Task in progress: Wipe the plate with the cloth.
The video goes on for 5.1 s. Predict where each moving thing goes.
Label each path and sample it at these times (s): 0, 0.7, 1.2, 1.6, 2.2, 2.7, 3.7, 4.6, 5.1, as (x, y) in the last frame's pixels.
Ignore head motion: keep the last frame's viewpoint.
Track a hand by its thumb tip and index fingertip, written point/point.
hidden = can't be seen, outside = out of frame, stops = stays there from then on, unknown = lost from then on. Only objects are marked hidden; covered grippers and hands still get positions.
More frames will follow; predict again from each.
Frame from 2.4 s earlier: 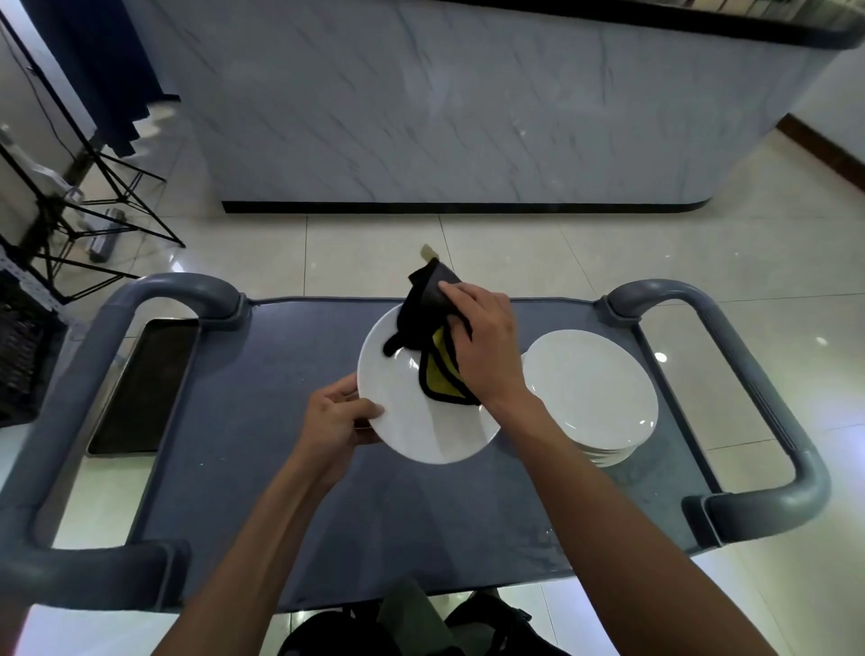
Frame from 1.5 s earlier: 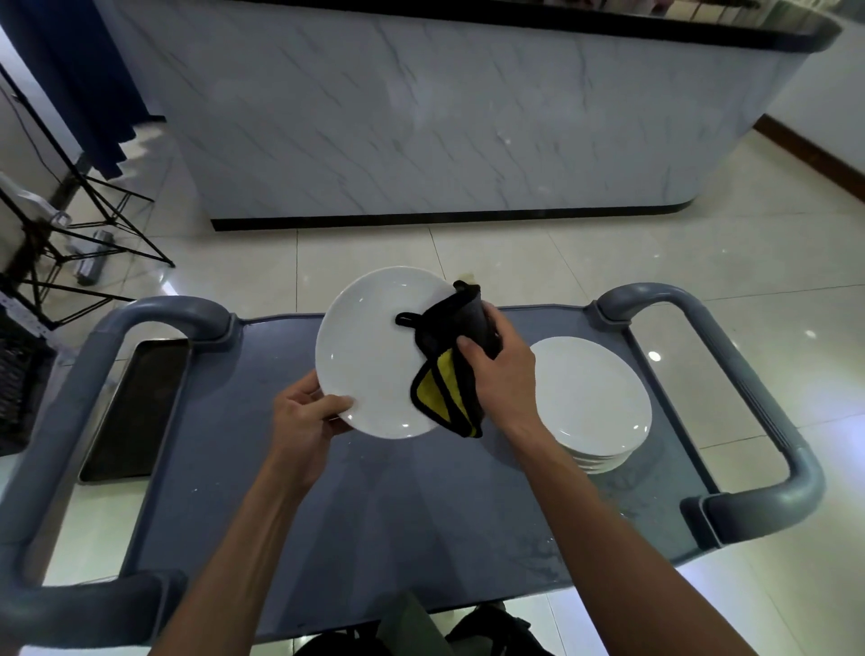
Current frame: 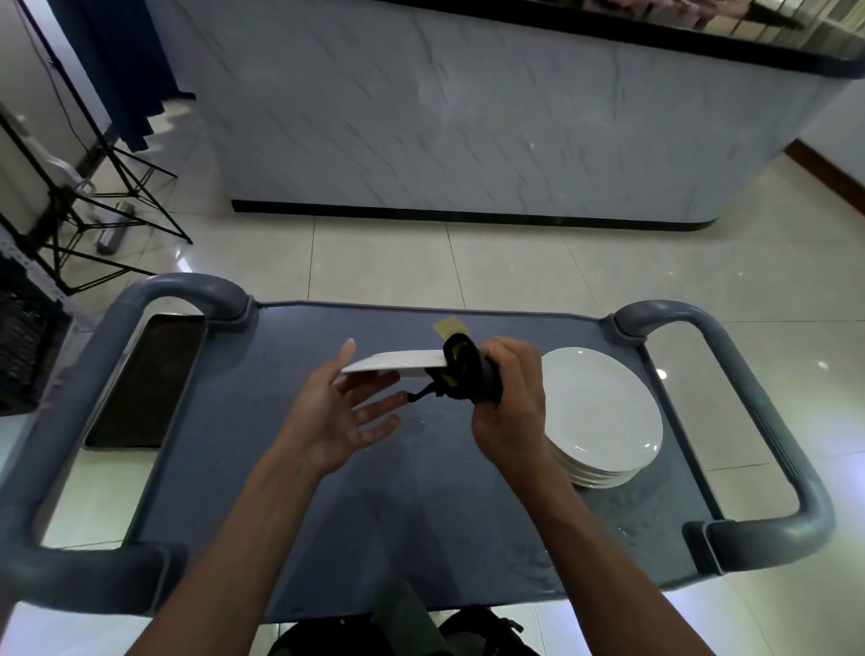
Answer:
black and yellow cloth: (465, 371) (468, 401) (420, 391) (428, 373) (416, 342) (441, 334) (396, 367) (471, 359) (579, 369)
white round plate: (401, 363) (385, 348) (395, 348) (414, 384) (422, 395) (404, 370) (390, 330) (409, 366) (490, 332)
left hand: (360, 347)/(388, 372) (346, 363)/(353, 343) (369, 372)/(371, 348) (397, 394)/(403, 373) (394, 401)/(400, 376) (357, 385)/(366, 361) (351, 353)/(360, 328) (358, 385)/(370, 360) (462, 331)/(469, 312)
right hand: (488, 378)/(484, 351) (483, 396)/(481, 359) (437, 387)/(429, 351) (444, 355)/(435, 318) (425, 315)/(424, 282) (456, 306)/(461, 280) (419, 360)/(416, 323) (490, 336)/(485, 303) (601, 344)/(604, 308)

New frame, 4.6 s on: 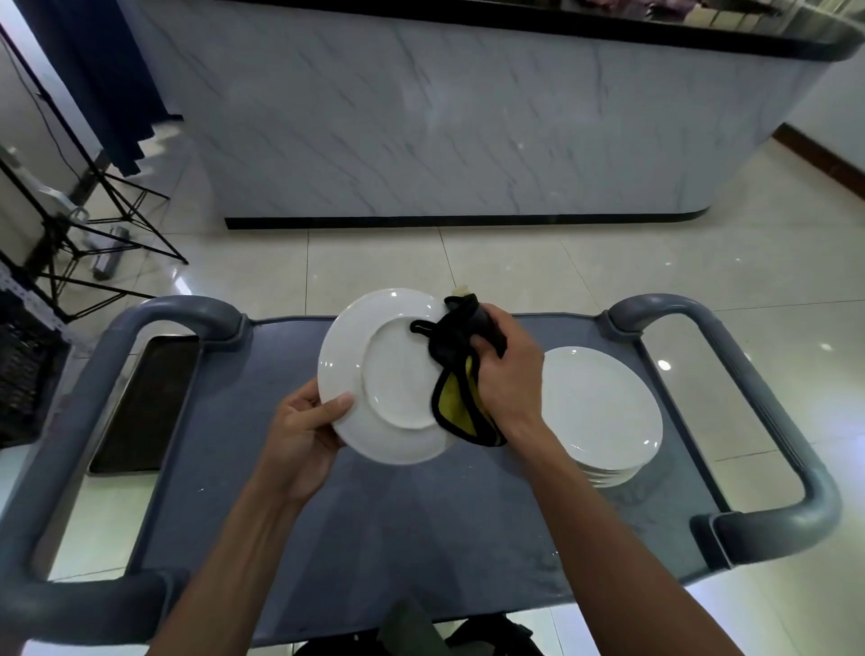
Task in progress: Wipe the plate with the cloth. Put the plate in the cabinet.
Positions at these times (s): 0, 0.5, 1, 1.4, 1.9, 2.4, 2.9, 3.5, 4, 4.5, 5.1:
black and yellow cloth: (464, 365) (564, 370) (661, 385) (681, 400) (654, 399) (635, 402) (562, 392) (389, 443) (387, 464) (366, 459) (366, 459)
white round plate: (401, 376) (480, 337) (608, 354) (616, 387) (599, 403) stops
left hand: (350, 399)/(362, 373) (452, 339)/(457, 319) (582, 376)/(608, 364) (600, 411)/(630, 402) (589, 469)/(618, 445) (598, 472)/(620, 455) (528, 444)/(527, 440) (341, 467)/(352, 443) (343, 463)/(355, 440) (481, 403)/(483, 397) (546, 397)/(539, 387)
right hand: (481, 342)/(474, 309) (592, 343)/(593, 307) (717, 370)/(726, 330) (751, 389)/(755, 350) (728, 402)/(722, 364) (705, 402)/(697, 367) (617, 384)/(606, 351) (402, 425)/(388, 403) (397, 436)/(389, 418) (555, 397)/(548, 374) (636, 415)/(649, 389)

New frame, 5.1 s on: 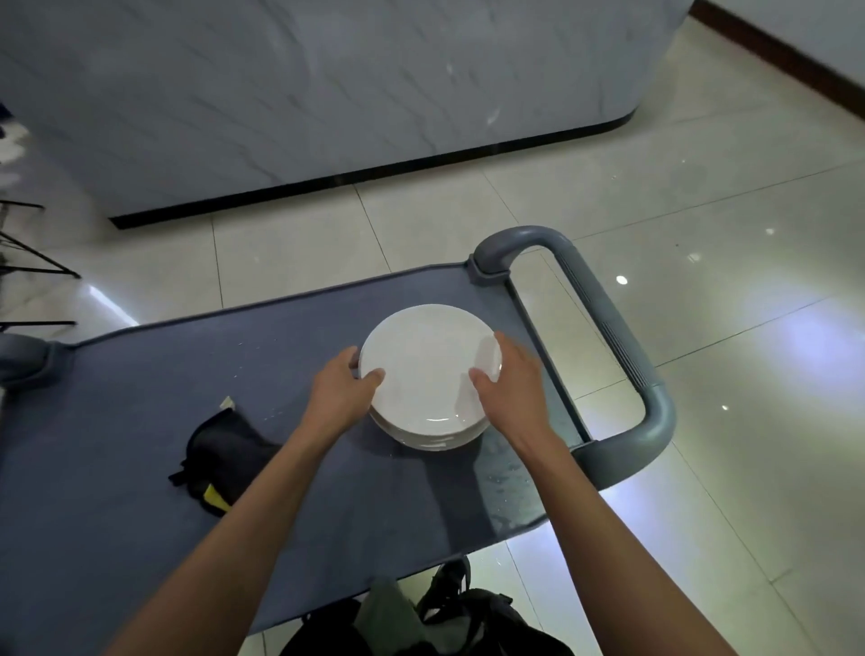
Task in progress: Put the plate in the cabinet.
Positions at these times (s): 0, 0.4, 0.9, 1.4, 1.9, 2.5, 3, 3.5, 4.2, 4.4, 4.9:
white round plate: (430, 368) (432, 369) (430, 372) (431, 372) (454, 348) (553, 364) (789, 479) outside outside outside hidden
left hand: (378, 370)/(375, 360) (386, 375)/(370, 360) (397, 384)/(370, 362) (393, 387)/(366, 362) (408, 353)/(364, 309) (506, 354)/(471, 290) (737, 441)/(735, 362) outside outside outside unknown
right hand: (473, 370)/(489, 339) (474, 372)/(489, 353) (474, 375)/(493, 347) (478, 378)/(505, 342) (499, 355)/(538, 309) (589, 378)/(662, 351) (826, 527)/outside outside unknown

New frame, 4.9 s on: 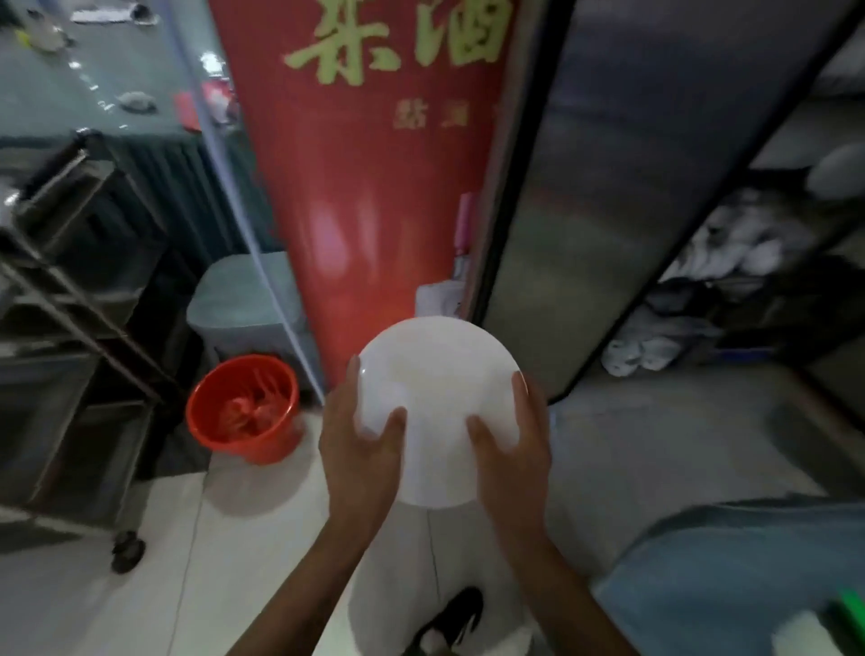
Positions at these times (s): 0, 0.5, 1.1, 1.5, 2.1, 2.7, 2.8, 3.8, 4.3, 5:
white round plate: (438, 411) (666, 338) (800, 254) (849, 236) outside (864, 183) (864, 178) (847, 154) (850, 145) (844, 151)
left hand: (398, 407)/(352, 356) (613, 331)/(597, 275) (751, 255)/(752, 207) (798, 240)/(799, 195) (837, 233)/(836, 190) (816, 193)/(815, 156) (815, 188)/(811, 152) (798, 171)/(775, 156) (831, 180)/(820, 163) (818, 187)/(808, 170)
right hand: (474, 417)/(516, 372) (681, 364)/(737, 341) (810, 290)/outside (855, 273)/outside outside outside outside outside (864, 152)/outside (852, 161)/outside

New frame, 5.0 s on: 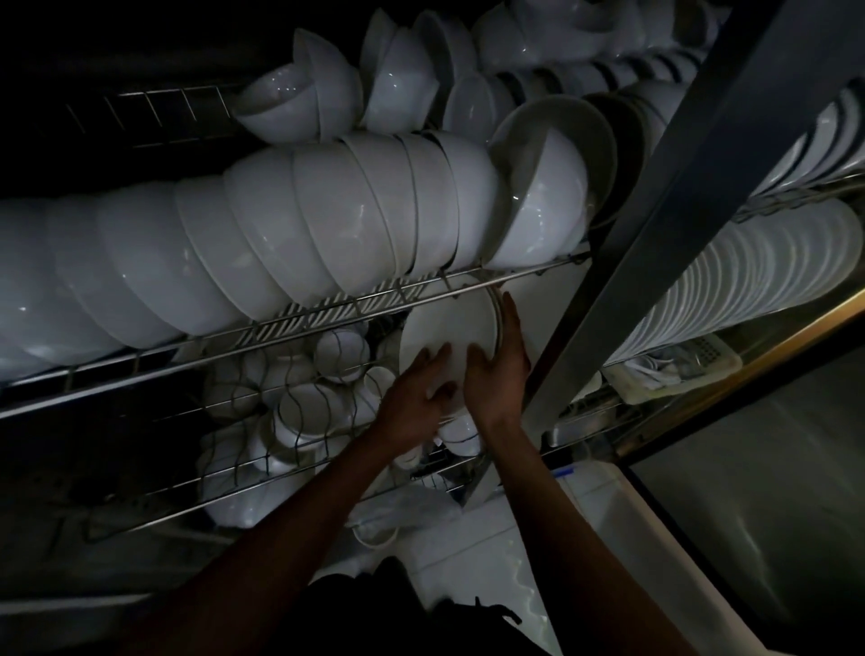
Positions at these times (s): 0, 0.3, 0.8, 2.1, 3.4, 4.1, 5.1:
white round plate: (449, 344) (447, 349) (437, 355) (418, 376) hidden hidden hidden
left hand: (452, 385)/(443, 344) (449, 390)/(440, 348) (429, 396)/(424, 361) (357, 483)/(368, 450) outside unknown
right hand: (477, 353)/(502, 289) (473, 360)/(504, 303) (473, 369)/(508, 307) (429, 471)/(432, 437) outside outside unknown

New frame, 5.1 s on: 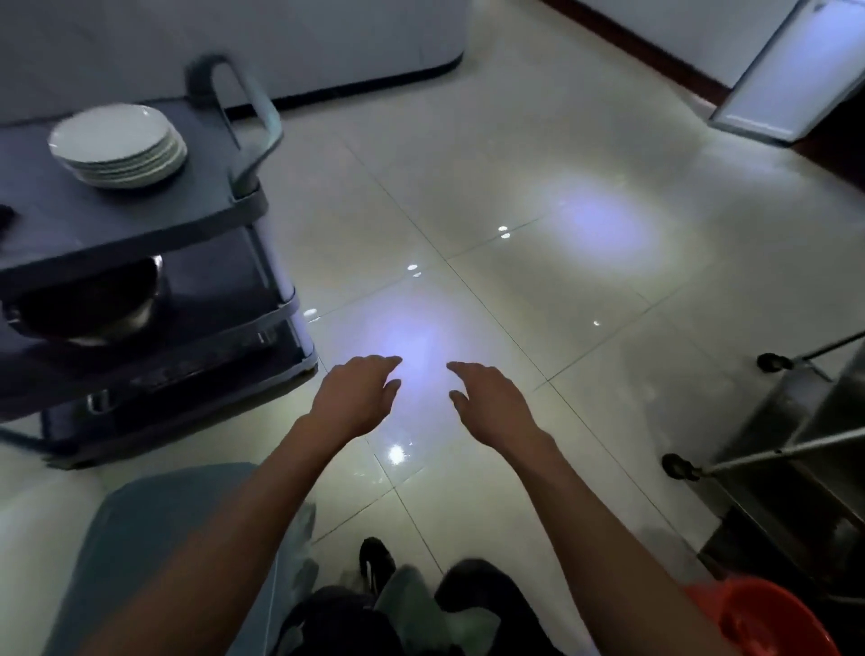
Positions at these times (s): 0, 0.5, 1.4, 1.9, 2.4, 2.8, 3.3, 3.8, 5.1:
white round plates: (111, 134) (111, 134) (111, 134) (111, 134) (116, 139) (117, 142) (112, 142) (94, 119) (173, 75)
left hand: (397, 378)/(398, 353) (308, 268)/(306, 257) (113, 182)/(103, 176) (83, 154)/(53, 146) (72, 151)/(72, 154) (79, 154)/(70, 156) (79, 144)/(70, 154) (62, 132)/(36, 123) (156, 77)/(132, 40)
right hand: (455, 390)/(452, 360) (359, 245)/(350, 221) (157, 149)/(146, 131) (158, 133)/(159, 122) (155, 131)/(161, 125) (154, 133)/(166, 126) (150, 136)/(164, 125) (125, 111)/(140, 95) (198, 78)/(230, 56)

